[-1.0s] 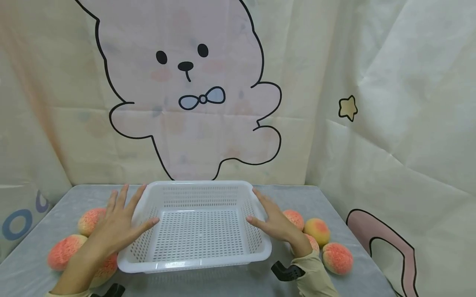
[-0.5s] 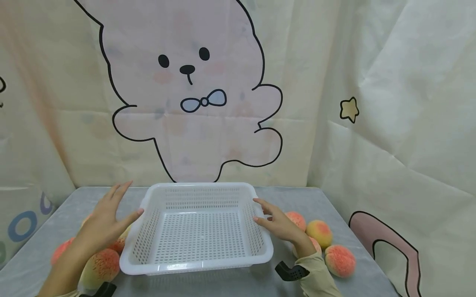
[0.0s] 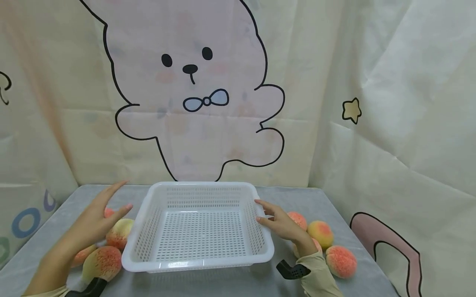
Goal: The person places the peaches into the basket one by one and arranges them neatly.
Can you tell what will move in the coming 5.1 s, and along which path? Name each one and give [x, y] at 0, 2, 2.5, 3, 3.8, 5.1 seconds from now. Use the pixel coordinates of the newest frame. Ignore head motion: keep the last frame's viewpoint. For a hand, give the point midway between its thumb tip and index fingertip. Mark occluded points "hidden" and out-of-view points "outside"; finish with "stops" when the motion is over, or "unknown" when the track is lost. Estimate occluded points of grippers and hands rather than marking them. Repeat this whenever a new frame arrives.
pink and yellow peach: [82, 255] hidden hidden [70, 250] [82, 222] [160, 197]

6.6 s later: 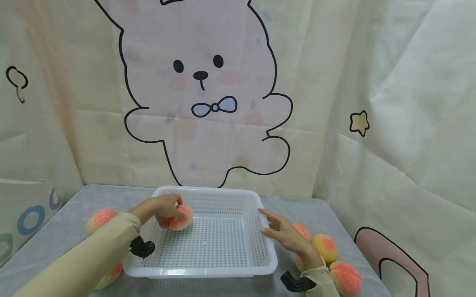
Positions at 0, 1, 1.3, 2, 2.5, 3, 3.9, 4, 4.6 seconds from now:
left hand: [185, 216] [184, 206] [183, 202] [140, 190] [108, 193] [93, 203] [98, 205] [100, 206] [105, 211]

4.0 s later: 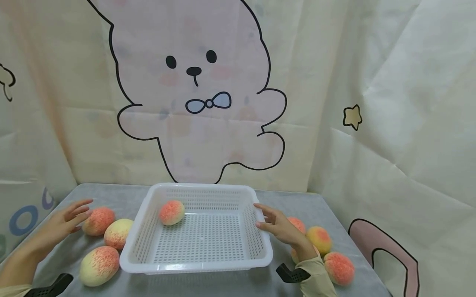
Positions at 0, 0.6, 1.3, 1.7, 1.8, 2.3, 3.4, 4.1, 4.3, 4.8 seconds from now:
mostly red peach: [99, 222] [99, 222] [97, 220] [94, 220] [93, 221] [92, 221] [89, 212] [99, 198] [105, 197] [121, 192]
left hand: [94, 205] [100, 210] [100, 216] [95, 217] [94, 217] [93, 217] [90, 208] [99, 195] [106, 193] [123, 189]

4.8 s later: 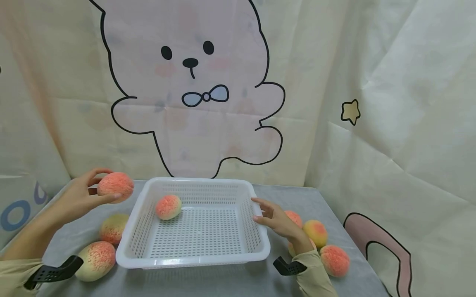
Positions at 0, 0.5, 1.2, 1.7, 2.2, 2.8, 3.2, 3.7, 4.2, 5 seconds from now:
mostly red peach: [115, 187] [129, 188] [144, 195] [150, 199] [156, 204] [160, 212] [160, 219] [160, 224] [160, 227] [163, 233]
left hand: [118, 184] [133, 187] [148, 194] [154, 198] [160, 203] [165, 214] [164, 220] [164, 226] stops

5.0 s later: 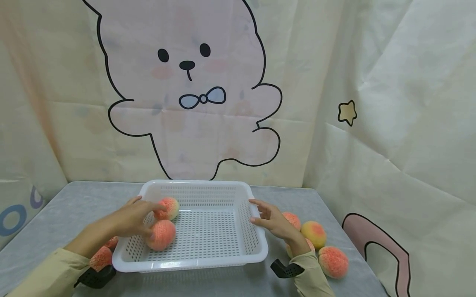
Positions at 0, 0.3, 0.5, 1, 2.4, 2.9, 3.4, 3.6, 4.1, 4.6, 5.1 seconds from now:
pale yellow red-speckled peach: [100, 260] [100, 260] [100, 260] [100, 260] [100, 260] [93, 263] [91, 254] [90, 251] [89, 238] [89, 228] [90, 225]
left hand: [163, 228] [163, 225] [163, 217] [144, 202] unknown

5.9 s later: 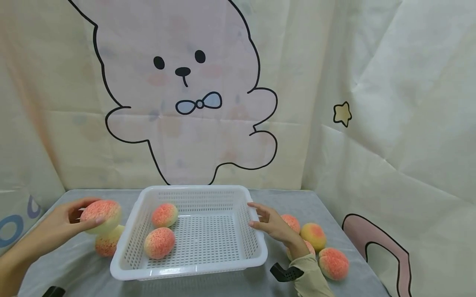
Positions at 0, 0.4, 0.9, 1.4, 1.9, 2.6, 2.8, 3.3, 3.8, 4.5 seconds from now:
pale yellow red-speckled peach: [101, 217] [112, 212] [127, 207] [146, 200] [159, 198] [178, 202] [184, 204] [188, 208] [192, 209] [191, 212]
left hand: [105, 211] [115, 207] [131, 203] [151, 197] [165, 194] [184, 199] [188, 202] [193, 208] [196, 209] [196, 212]

